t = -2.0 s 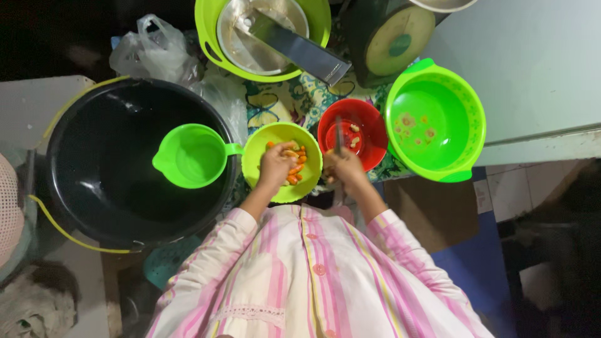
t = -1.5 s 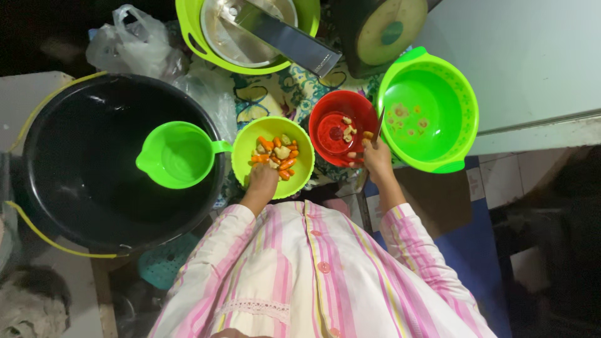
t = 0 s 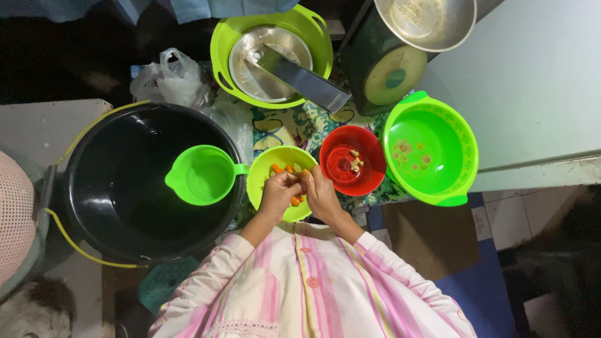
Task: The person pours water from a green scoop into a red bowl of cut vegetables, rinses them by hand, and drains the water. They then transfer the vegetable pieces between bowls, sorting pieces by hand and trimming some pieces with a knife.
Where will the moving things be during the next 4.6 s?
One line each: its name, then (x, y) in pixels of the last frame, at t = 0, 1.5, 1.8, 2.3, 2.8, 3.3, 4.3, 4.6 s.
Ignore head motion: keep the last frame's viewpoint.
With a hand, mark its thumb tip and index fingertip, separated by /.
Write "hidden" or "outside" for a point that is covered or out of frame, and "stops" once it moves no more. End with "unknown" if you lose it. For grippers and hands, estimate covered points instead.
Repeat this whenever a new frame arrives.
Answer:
small kitchen knife: hidden (318, 176) (320, 176) hidden hidden hidden (353, 169) (362, 170)
peeled ginger piece: (295, 177) (308, 173) (312, 170) (302, 178) (300, 191) (302, 178) (343, 160) hidden
left hand: (303, 183)/(303, 179) (309, 176)/(309, 172) (312, 173)/(310, 173) (305, 183)/(303, 179) (308, 191)/(308, 187) (306, 177)/(306, 173) (300, 174)/(295, 163) (273, 195)/(272, 192)
right hand: (307, 172)/(309, 177) (324, 179)/(321, 159) (326, 178)/(324, 156) (319, 178)/(312, 173) (316, 178)/(315, 184) (320, 175)/(314, 170) (336, 165)/(337, 164) (351, 160)/(346, 156)

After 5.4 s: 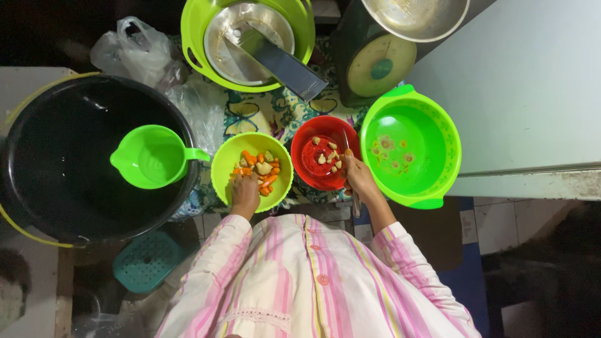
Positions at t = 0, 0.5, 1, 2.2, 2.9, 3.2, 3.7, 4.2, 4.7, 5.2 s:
small kitchen knife: (350, 161) (311, 166) hidden (317, 152) (285, 145) (282, 142) (281, 140) (281, 138) (279, 135) (319, 139)
peeled ginger piece: hidden (264, 164) (269, 158) (275, 155) (280, 149) (278, 149) (277, 148) (280, 153) stops
left hand: (254, 182)/(256, 174) (266, 164)/(264, 153) (269, 166)/(263, 157) (265, 155)/(274, 145) (283, 156)/(276, 148) (283, 156)/(276, 148) (282, 154)/(276, 148) (283, 159)/(280, 151) (290, 167)/(287, 163) (281, 162)/(278, 152)
right hand: (349, 153)/(338, 161) (312, 159)/(301, 149) (281, 169)/(275, 143) (320, 130)/(307, 152) (296, 155)/(289, 133) (294, 159)/(287, 133) (292, 157)/(284, 136) (292, 151)/(286, 146) (289, 142)/(292, 155) (323, 141)/(323, 137)

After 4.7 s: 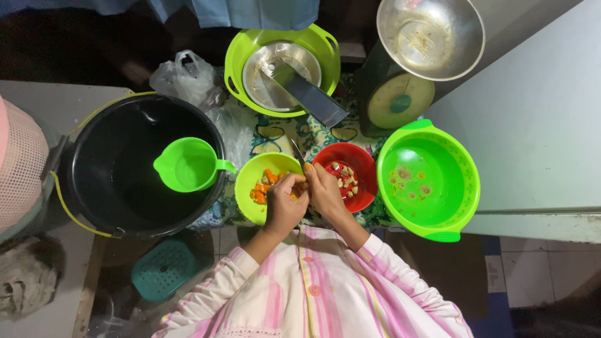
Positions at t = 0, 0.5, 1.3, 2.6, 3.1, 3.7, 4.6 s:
small kitchen knife: (300, 158) (339, 166) hidden (360, 183) (318, 210) (330, 199) hidden
large peeled ginger chunk: hidden hidden hidden (285, 190) (287, 188) (290, 185) (293, 177)
left hand: (307, 188)/(305, 184) (300, 184)/(298, 174) (299, 188)/(301, 179) (275, 194)/(277, 186) (293, 197)/(295, 189) (287, 186)/(287, 175) (289, 180)/(289, 172)
right hand: (309, 165)/(310, 178) (342, 168)/(343, 165) (306, 179)/(306, 175) (350, 175)/(345, 173) (317, 221)/(322, 215) (331, 197)/(324, 189) (308, 192)/(307, 175)

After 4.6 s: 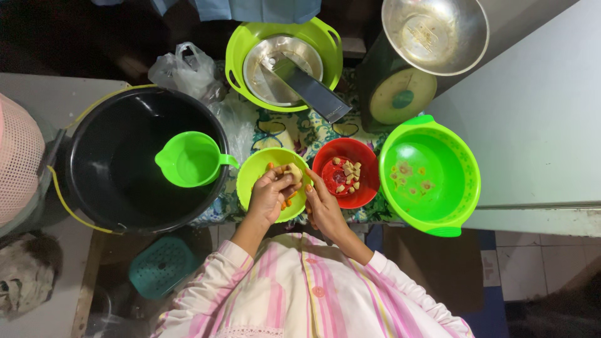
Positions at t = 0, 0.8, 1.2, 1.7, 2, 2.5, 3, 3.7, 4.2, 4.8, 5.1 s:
small kitchen knife: hidden hidden hidden hidden (333, 179) (320, 180) (313, 171) (304, 158) (341, 159) (326, 159) (318, 159)
large peeled ginger chunk: (294, 173) (300, 175) (301, 174) (298, 184) (308, 191) (308, 178) (306, 177) (307, 178) (309, 178) (306, 174) (299, 180)
left hand: (289, 176)/(289, 168) (294, 179)/(292, 167) (295, 178)/(294, 173) (304, 189)/(307, 185) (304, 190)/(309, 186) (306, 185)/(304, 177) (307, 186)/(304, 181) (312, 188)/(309, 185) (303, 182)/(304, 174) (302, 180)/(303, 172) (299, 188)/(304, 180)
right hand: (309, 188)/(308, 171) (309, 190)/(308, 169) (309, 189)/(313, 164) (311, 182)/(312, 185) (335, 173)/(333, 177) (322, 185)/(319, 169) (313, 178)/(309, 176) (313, 167)/(307, 177) (346, 163)/(337, 158) (311, 180)/(308, 166) (308, 174)/(307, 174)

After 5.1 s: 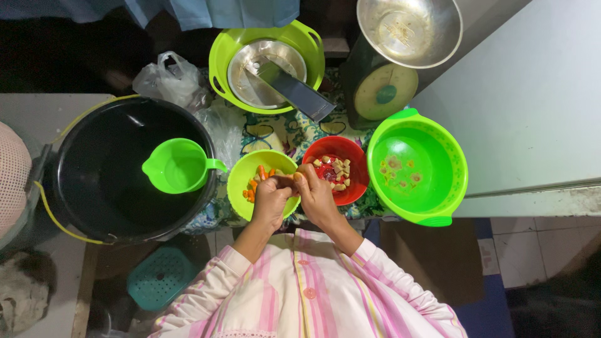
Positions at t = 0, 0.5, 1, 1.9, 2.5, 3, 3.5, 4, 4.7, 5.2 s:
small kitchen knife: (308, 159) (294, 161) (297, 161) (351, 177) (369, 182) (338, 209) hidden hidden (360, 171) (349, 189)
peeled ginger piece: hidden hidden hidden hidden hidden (287, 191) (300, 184) (301, 191) hidden hidden
left hand: (292, 189)/(297, 180) (295, 192)/(298, 187) (304, 192)/(300, 190) (276, 183)/(279, 173) (274, 196)/(271, 192) (287, 195)/(288, 187) (299, 192)/(298, 186) (303, 198)/(303, 195) (265, 190)/(265, 184) (273, 193)/(272, 185)
right hand: (299, 174)/(298, 174) (297, 170)/(300, 181) (304, 166)/(302, 183) (335, 177)/(336, 164) (358, 177)/(355, 178) (334, 188)/(329, 178) (306, 190)/(302, 180) (305, 176)/(307, 187) (355, 183)/(355, 174) (343, 199)/(344, 194)

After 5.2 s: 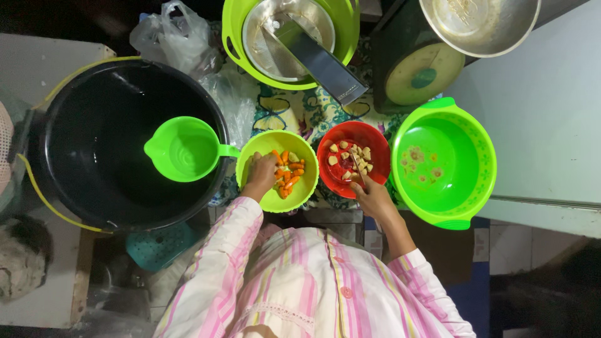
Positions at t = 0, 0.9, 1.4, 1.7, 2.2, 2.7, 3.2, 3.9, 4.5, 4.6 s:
small kitchen knife: (360, 174) (315, 160) hidden hidden hidden (351, 138) hidden hidden (328, 168) (333, 170)
peeled ginger piece: hidden (304, 158) (304, 157) (305, 164) (304, 165) (314, 165) (313, 158) (304, 165) (325, 177) (320, 166)
left hand: (279, 168)/(279, 159) (297, 161)/(298, 152) (299, 163)/(300, 157) (302, 167)/(299, 155) (314, 175)/(310, 168) (309, 170)/(308, 157) (310, 161)/(308, 154) (311, 171)/(310, 169) (324, 179)/(323, 173) (323, 174)/(323, 165)
right hand: (353, 184)/(354, 178) (313, 167)/(314, 142) (316, 169)/(309, 144) (316, 166)/(310, 160) (318, 162)/(318, 170) (355, 142)/(347, 144) (322, 169)/(321, 146) (316, 160)/(317, 169) (334, 149)/(327, 170) (339, 150)/(327, 163)

